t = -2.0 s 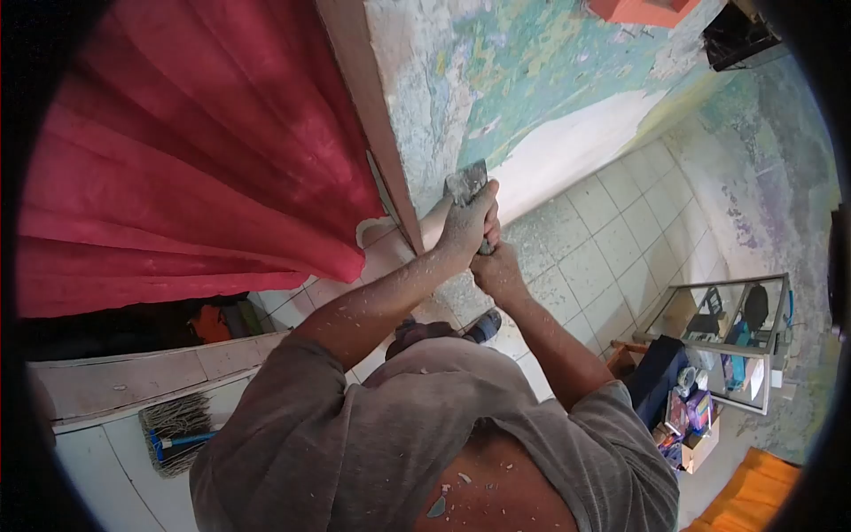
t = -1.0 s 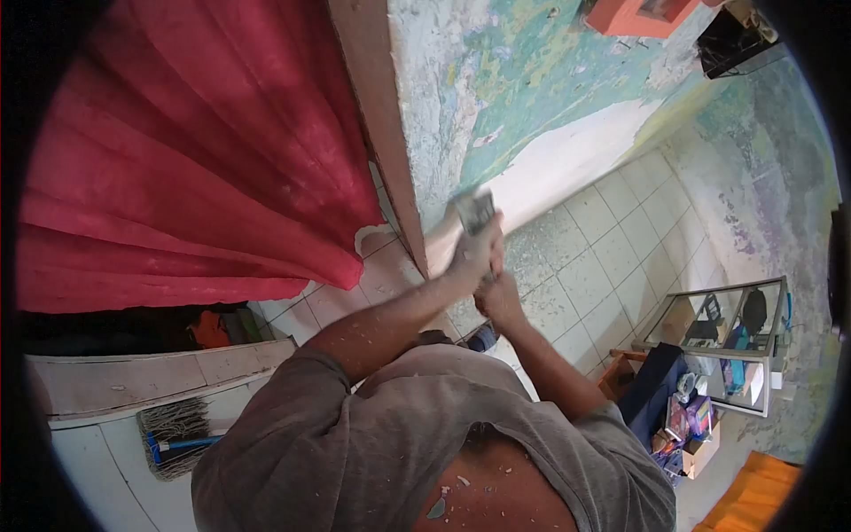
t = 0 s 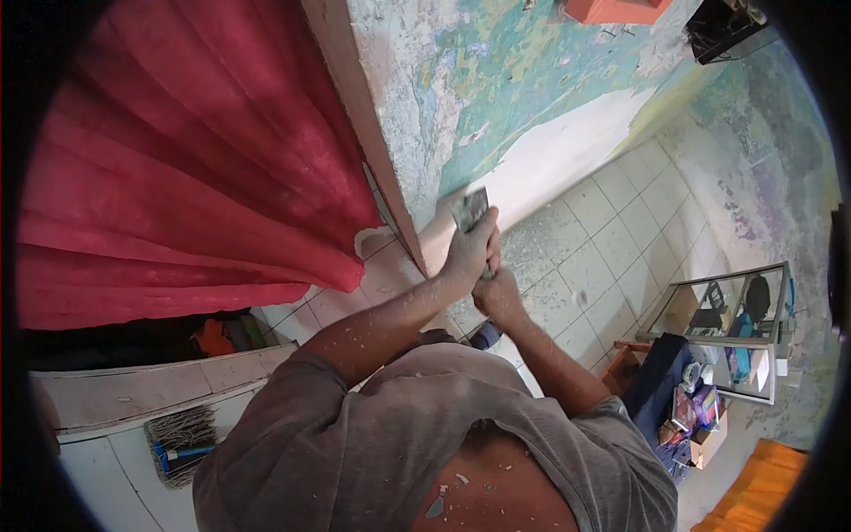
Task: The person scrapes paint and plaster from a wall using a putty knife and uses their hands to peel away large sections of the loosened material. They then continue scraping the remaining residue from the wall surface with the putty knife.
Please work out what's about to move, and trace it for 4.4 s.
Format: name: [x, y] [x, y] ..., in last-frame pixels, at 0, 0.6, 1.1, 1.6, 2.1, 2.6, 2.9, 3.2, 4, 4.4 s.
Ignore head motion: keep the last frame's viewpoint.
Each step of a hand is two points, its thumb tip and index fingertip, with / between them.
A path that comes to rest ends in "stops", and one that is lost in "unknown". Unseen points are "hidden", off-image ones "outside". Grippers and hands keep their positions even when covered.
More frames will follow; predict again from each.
metal putty knife: [475, 225] [474, 161] [479, 217] [476, 175] [489, 161] [487, 196] [468, 253] [461, 239] stops
left hand: [497, 205]/[491, 238] [497, 149]/[490, 193] [502, 192]/[497, 230] [496, 158]/[495, 198] [521, 139]/[510, 185] [512, 180]/[505, 217] [485, 237]/[483, 266] [478, 223]/[471, 255] [487, 217]/[479, 247] [480, 209]/[471, 245]
right hand: [463, 273]/[469, 278] [467, 235]/[471, 229] [468, 270]/[479, 276] [468, 249]/[480, 254] [476, 231]/[491, 241] [473, 265]/[488, 273] [457, 303]/[463, 307] [451, 292]/[454, 294] [456, 280]/[462, 259] [453, 285]/[454, 287]

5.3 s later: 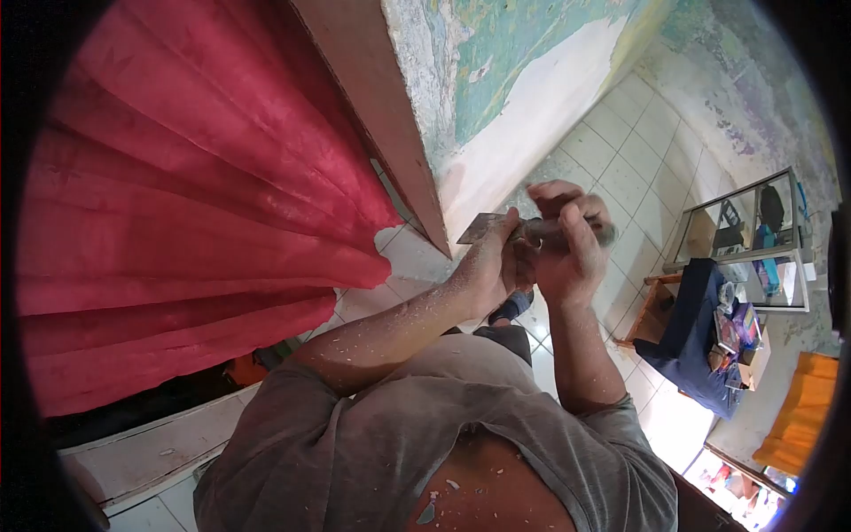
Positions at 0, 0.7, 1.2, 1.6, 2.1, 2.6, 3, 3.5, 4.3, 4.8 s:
metal putty knife: [529, 231] [572, 121] [510, 134] [529, 135] [557, 109] [473, 164] [491, 153] [589, 102] [584, 105] [590, 129]
left hand: [503, 206]/[529, 237] [422, 184]/[402, 161] [432, 25]/outside [431, 28]/outside [437, 23]/outside [435, 35]/outside [423, 20]/outside [436, 29]/outside [443, 33]/outside [433, 27]/outside
right hand: [573, 208]/[571, 213] [675, 89]/[644, 111] [545, 85]/[538, 109] [563, 108]/[559, 122] [608, 89]/[593, 116] [517, 131]/[518, 137] [523, 115]/[527, 125] [679, 112]/[658, 125] [672, 105]/[650, 118] [651, 133]/[648, 134]

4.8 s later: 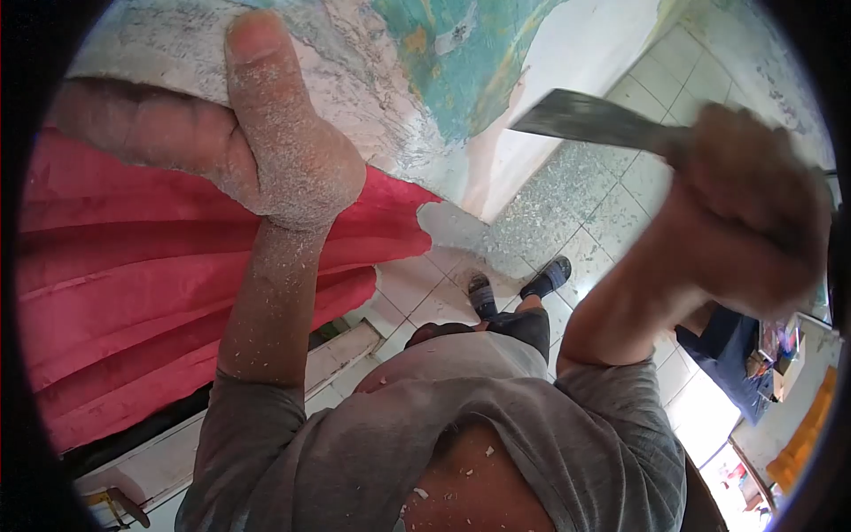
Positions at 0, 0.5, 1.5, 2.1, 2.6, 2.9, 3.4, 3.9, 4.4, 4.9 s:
metal putty knife: [660, 138] [490, 156] [582, 139] [527, 178] [587, 210] [571, 178] [563, 134] [541, 118] [530, 128] [520, 142]
right hand: [763, 173]/[758, 176] [505, 89]/[508, 107] [706, 133]/[667, 135] [625, 133]/[605, 166] unknown

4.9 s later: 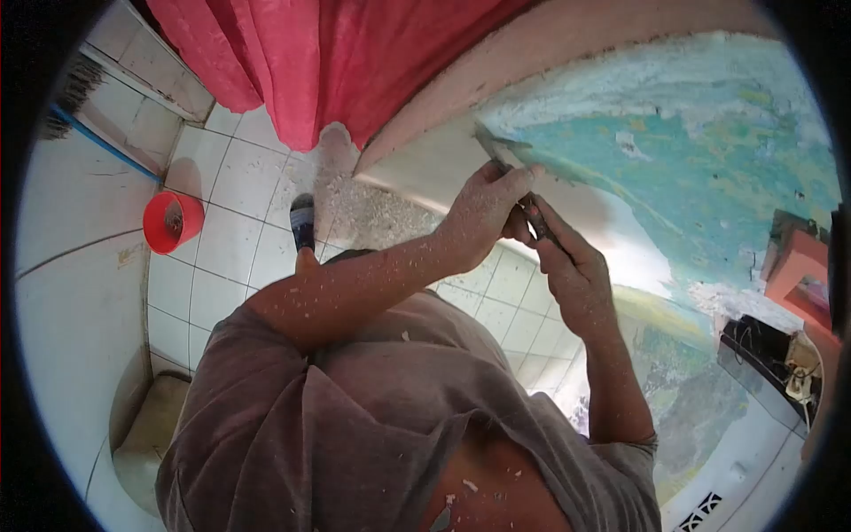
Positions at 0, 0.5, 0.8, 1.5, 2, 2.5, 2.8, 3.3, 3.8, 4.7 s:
metal putty knife: [521, 193] [547, 203] [499, 189] [529, 194] [537, 222] [472, 178] [491, 182] [453, 188] [499, 208] [532, 213]
left hand: [529, 170]/[532, 186] [560, 182]/[562, 203] [501, 158]/[518, 181] [543, 171]/[549, 198] [521, 150]/[541, 184] [481, 141]/[495, 168] [495, 149]/[505, 185] [462, 151]/[480, 174] [505, 168]/[522, 203] [540, 185]/[551, 220]
right hand: [545, 244]/[540, 205] [571, 267]/[564, 222] [527, 243]/[519, 204] [553, 267]/[548, 204] [539, 257]/[521, 201] [483, 187]/[466, 167] [483, 204]/[482, 169] [459, 191]/[449, 180] [510, 224]/[500, 201] [528, 239]/[521, 202]

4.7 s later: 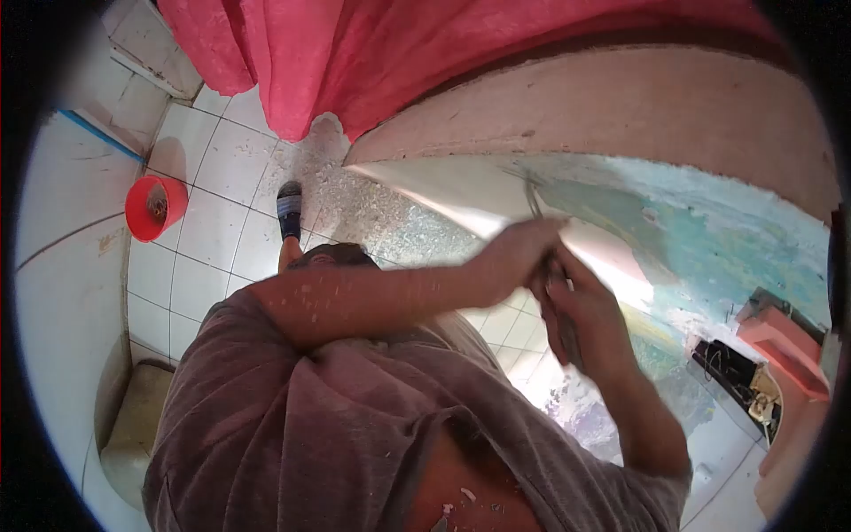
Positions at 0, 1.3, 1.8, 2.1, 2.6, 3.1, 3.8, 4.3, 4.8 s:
metal putty knife: [552, 258] [576, 287] [549, 250] [570, 283] [527, 234] [535, 252] [504, 245] [583, 277] [533, 235]
left hand: [562, 233]/[565, 263] [588, 252]/[581, 271] [567, 220]/[569, 239] [576, 243]/[576, 261] [530, 201]/[537, 225] [545, 214]/[546, 239] [507, 216]/[510, 236] [594, 255]/[597, 279] [548, 220]/[548, 237]
right hand: [550, 289]/[540, 244] [577, 316]/[573, 276] [564, 283]/[554, 248] [575, 304]/[561, 268] [535, 270]/[523, 237] [545, 294]/[539, 244] [510, 292]/[503, 257] [595, 313]/[595, 276] [549, 267]/[548, 237]

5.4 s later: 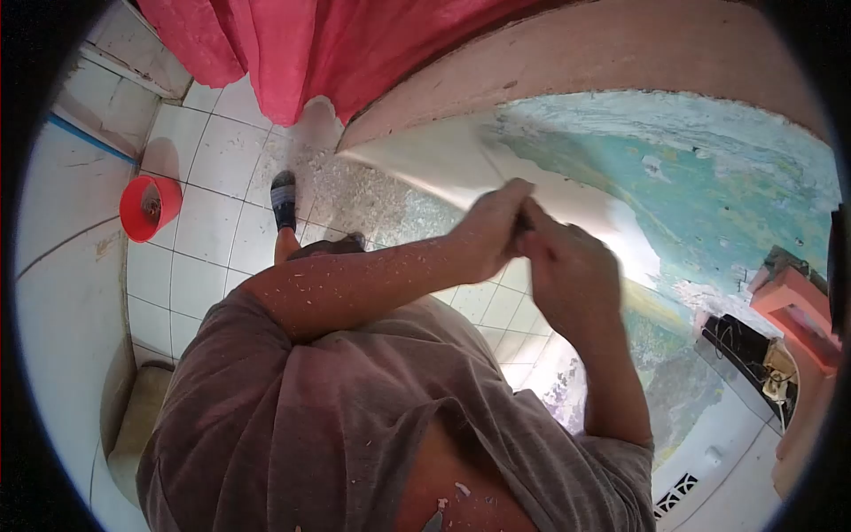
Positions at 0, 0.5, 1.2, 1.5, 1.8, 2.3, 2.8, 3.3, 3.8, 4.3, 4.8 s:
metal putty knife: [521, 213] [543, 224] [537, 241] [575, 256] [586, 295] [627, 335] [579, 238] [563, 238] [525, 191] [557, 256] [524, 205]
left hand: [528, 187]/[534, 207] [548, 209]/[557, 226] [540, 223]/[557, 236] [555, 204]/[546, 253] [509, 252]/[484, 277] [535, 306]/[595, 303] [538, 283]/[562, 272] [560, 278]/[567, 265] [539, 257]/[528, 247] [557, 293]/[552, 281] [498, 250]/[504, 240]
right hand: [539, 237]/[536, 206] [556, 260]/[550, 226] [549, 283]/[569, 255] [622, 306]/[618, 304] [587, 313]/[574, 324] [639, 337]/[617, 347] [647, 367]/[602, 352] [673, 348]/[617, 341] [605, 247]/[556, 252] [631, 359]/[572, 354] [584, 275]/[552, 279]

